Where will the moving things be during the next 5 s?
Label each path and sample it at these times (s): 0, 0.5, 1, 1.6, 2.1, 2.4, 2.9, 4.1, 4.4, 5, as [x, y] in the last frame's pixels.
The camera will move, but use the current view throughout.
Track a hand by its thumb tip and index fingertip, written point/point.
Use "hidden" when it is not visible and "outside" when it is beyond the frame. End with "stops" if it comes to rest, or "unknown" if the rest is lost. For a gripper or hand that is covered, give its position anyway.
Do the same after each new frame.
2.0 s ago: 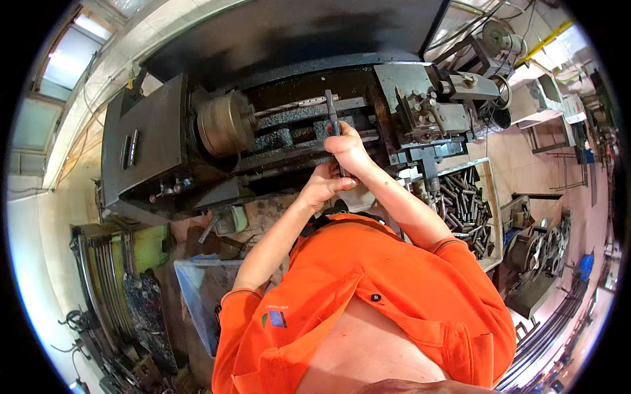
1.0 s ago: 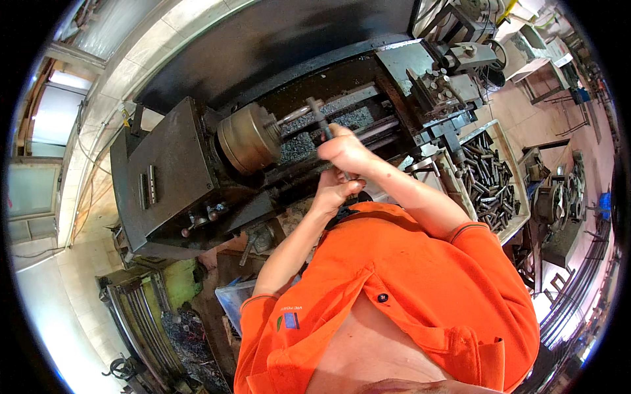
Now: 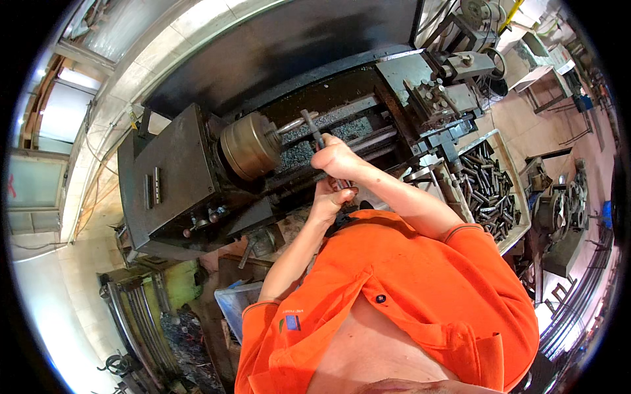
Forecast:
metal pliers: [321, 146] [316, 146] [318, 145] [331, 142] [347, 135] [399, 164] [454, 232] [373, 247] [360, 247] [361, 246]
short steel tube: [298, 122] [294, 122] [291, 123] [307, 118] [325, 109] [402, 126] hidden hidden hidden hidden
left hand: [354, 190]/[350, 182] [352, 188]/[349, 183] [358, 184]/[351, 180] [362, 184]/[356, 184] [376, 184]/[367, 178] [388, 211]/[379, 177] [378, 225]/[377, 209] [274, 357]/[272, 357] [293, 346]/[289, 348] [270, 353]/[272, 353]
right hand: [318, 158]/[321, 151] [312, 156]/[317, 151] [317, 154]/[318, 150] [325, 153]/[328, 149] [342, 145]/[343, 142] [388, 177]/[384, 158] [453, 229]/[448, 226] [376, 232]/[366, 245] [361, 237]/[357, 249] [361, 242]/[353, 246]

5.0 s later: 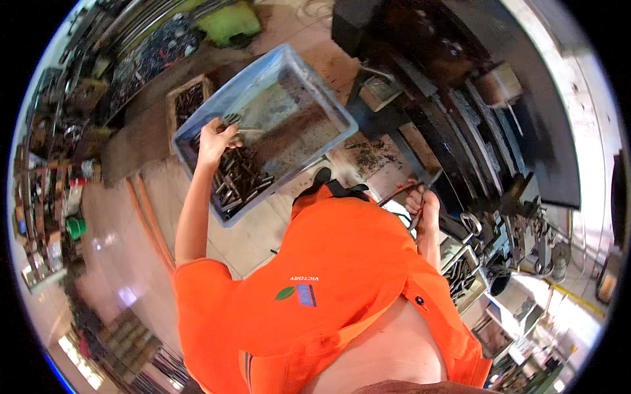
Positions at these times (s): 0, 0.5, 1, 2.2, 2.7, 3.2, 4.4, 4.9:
metal pliers: [416, 191] [409, 180] [426, 195] [499, 180] [511, 168] [500, 143] [497, 140] [505, 154]
short steel tube: [233, 123] [413, 141] [433, 166] [512, 163] [519, 148] [507, 122] [503, 119] [512, 134]
left hand: [235, 126]/[233, 130] [405, 131]/[401, 135] [433, 157]/[428, 159] [479, 208]/[480, 195] [500, 200]/[496, 189] [487, 177]/[482, 169] [484, 174]/[480, 169] [487, 185]/[483, 180]
right hand: [420, 189]/[413, 184] [405, 200]/[397, 183] [413, 207]/[416, 197] [492, 176]/[492, 175] [503, 165]/[501, 165] [489, 141]/[491, 144] [488, 139]/[488, 143] [498, 149]/[496, 152]

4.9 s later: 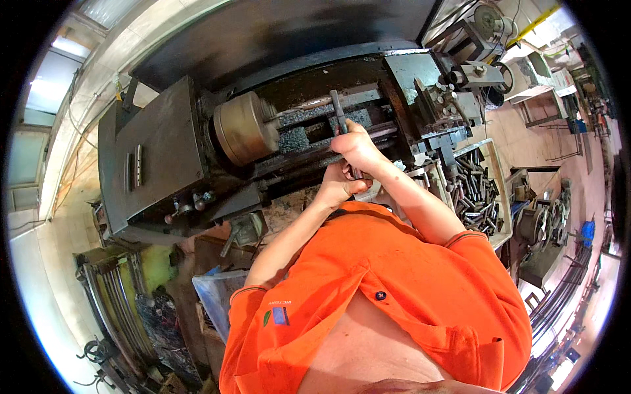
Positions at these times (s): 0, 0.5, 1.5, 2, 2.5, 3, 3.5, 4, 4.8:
metal pliers: [343, 128] [336, 129] [332, 129] [324, 131] [355, 124] [434, 191] [457, 226] [449, 215] [356, 243]
short steel tube: [321, 102] [315, 104] [311, 102] [301, 106] [335, 94] [456, 171] hidden hidden hidden
left hand: [369, 184]/[364, 173] [366, 183]/[360, 171] [359, 180]/[349, 173] [354, 180]/[348, 171] [379, 180]/[374, 167] [402, 228]/[402, 188] [352, 224]/[344, 211] [318, 261]/[309, 250] [272, 337]/[267, 333]
right hand: [334, 139]/[338, 136] [329, 142]/[334, 139] [322, 140]/[326, 139] [316, 143]/[319, 141] [350, 131]/[348, 128] [423, 199]/[422, 181] [462, 222]/[454, 220] [455, 193]/[445, 195] [361, 228]/[355, 240]

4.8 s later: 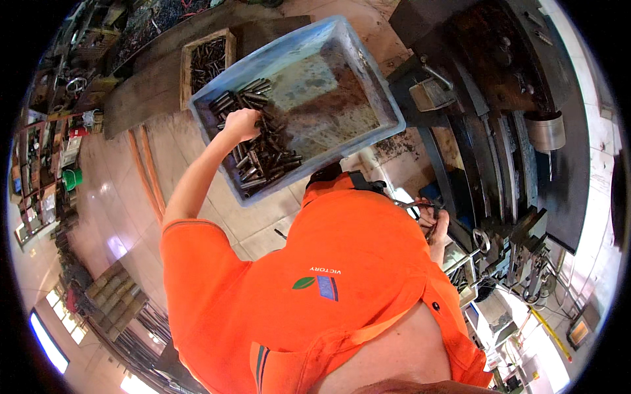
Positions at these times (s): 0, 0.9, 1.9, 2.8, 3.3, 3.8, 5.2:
metal pliers: [422, 206] [442, 187] [457, 218] [528, 203] [530, 182] [526, 172] [527, 176]
short steel tube: hidden [444, 130] [472, 196] [540, 188] [541, 167] [539, 158] [538, 161]
left hand: [254, 131]/[255, 122] [425, 124]/[423, 124] [469, 187]/[465, 182] [514, 228]/[508, 217] [513, 209]/[506, 200] [506, 201]/[503, 193] [507, 202]/[501, 196]
right hand: [438, 208]/[428, 205] [437, 202]/[432, 188] [447, 224]/[446, 217] [520, 199]/[521, 193] [522, 177]/[521, 177] stops

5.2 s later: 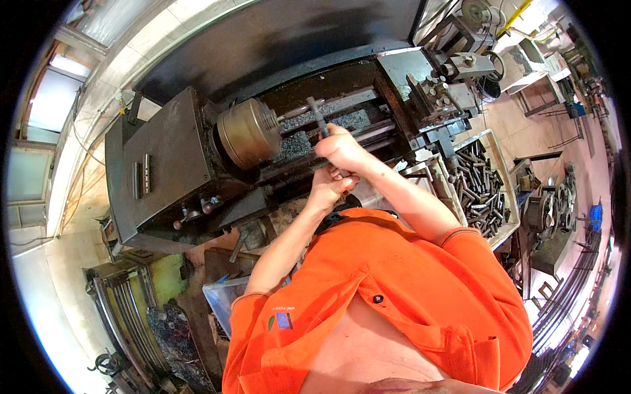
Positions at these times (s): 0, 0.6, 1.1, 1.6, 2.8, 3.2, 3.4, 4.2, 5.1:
metal pliers: [324, 132] [332, 130] [331, 128] [330, 130] [450, 211] [465, 188] [426, 221] [363, 245] [340, 279]
left hand: [355, 176]/[350, 176] [357, 175]/[353, 170] [360, 173]/[356, 170] [358, 175]/[353, 170] [403, 226]/[397, 209] [354, 256]/[338, 245] [329, 278]/[316, 270] [281, 358]/[279, 356] [311, 294]/[310, 291]
right hand: [321, 145]/[326, 143] [323, 145]/[327, 143] [323, 140]/[327, 139] [323, 143]/[325, 140] [450, 210]/[443, 208] [479, 172]/[459, 166] [438, 206]/[420, 204] [369, 236]/[359, 242] [354, 294]/[349, 285]

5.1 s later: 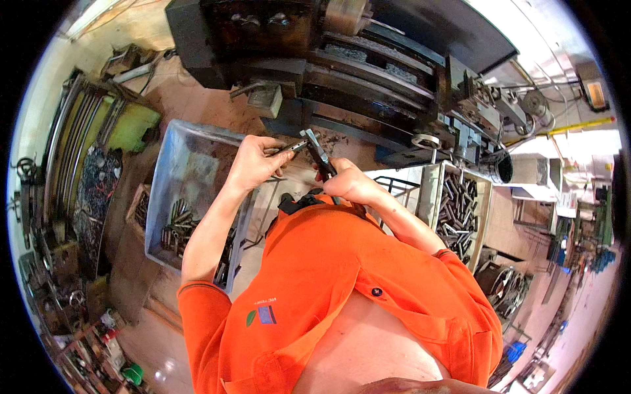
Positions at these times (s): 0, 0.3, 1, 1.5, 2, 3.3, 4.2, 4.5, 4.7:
metal pliers: [323, 164] [337, 163] [392, 128] [419, 74] [401, 61] [385, 55] [390, 56] [385, 53] [404, 62]
short steel tube: [294, 148] [316, 140] [398, 99] [416, 51] [397, 40] [381, 37] [385, 34] [382, 34] [403, 40]
left hand: [291, 153]/[288, 154] [311, 145]/[307, 146] [377, 177]/[376, 156] [427, 108]/[419, 105] [407, 94]/[401, 96] [392, 96]/[385, 92] [394, 95]/[386, 95] [393, 94]/[383, 93] [404, 101]/[394, 98]
right hand: [327, 187]/[325, 180] [336, 181]/[337, 174] [380, 130]/[380, 128] [409, 79]/[405, 75] [389, 66]/[391, 68] [376, 61]/[377, 65] [380, 57]/[379, 64] [376, 57]/[376, 63] [394, 63]/[394, 72]

